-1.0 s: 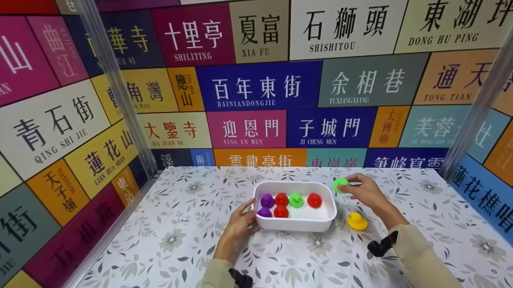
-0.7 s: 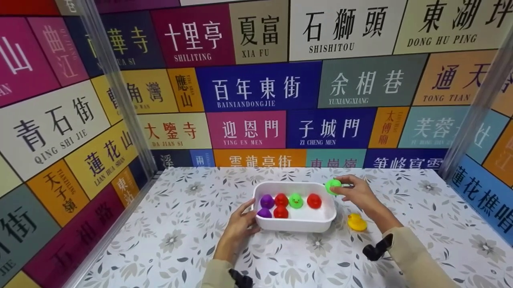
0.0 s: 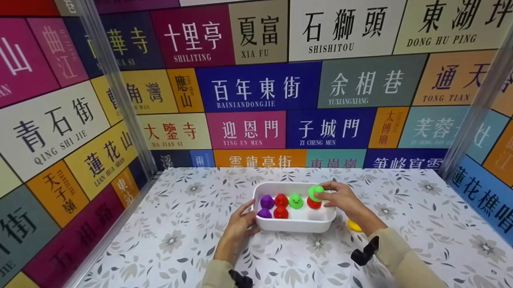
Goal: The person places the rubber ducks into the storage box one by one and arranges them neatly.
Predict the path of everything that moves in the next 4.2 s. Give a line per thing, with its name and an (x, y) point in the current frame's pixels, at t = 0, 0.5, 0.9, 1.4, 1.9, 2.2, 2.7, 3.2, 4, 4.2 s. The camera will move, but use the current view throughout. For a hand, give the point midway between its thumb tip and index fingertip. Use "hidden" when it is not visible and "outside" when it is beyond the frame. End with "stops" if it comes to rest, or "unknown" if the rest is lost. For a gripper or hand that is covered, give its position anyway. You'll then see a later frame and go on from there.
green rubber duck: (316, 193) (305, 201) (298, 205) (295, 212) stops
right hand: (319, 186) (308, 195) (301, 201) (299, 207) (300, 209) (300, 207) (310, 192) (336, 191) (360, 200) (360, 203)

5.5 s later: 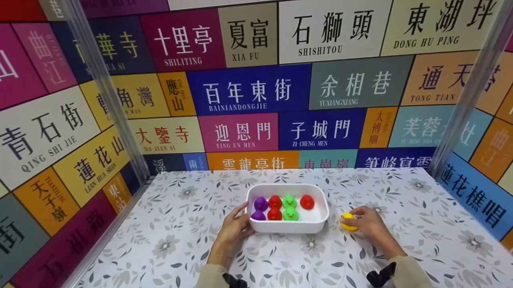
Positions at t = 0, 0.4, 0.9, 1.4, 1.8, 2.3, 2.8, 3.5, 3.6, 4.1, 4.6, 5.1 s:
yellow rubber duck: (349, 222) (349, 220) (345, 216) (343, 214) (341, 211) (337, 207) (330, 203) (316, 204) (314, 205) (311, 210) (310, 214) (310, 215)
right hand: (351, 213) (351, 211) (349, 208) (348, 206) (344, 203) (341, 199) (335, 195) (323, 198) (321, 199) (318, 203) (317, 206) (317, 208)

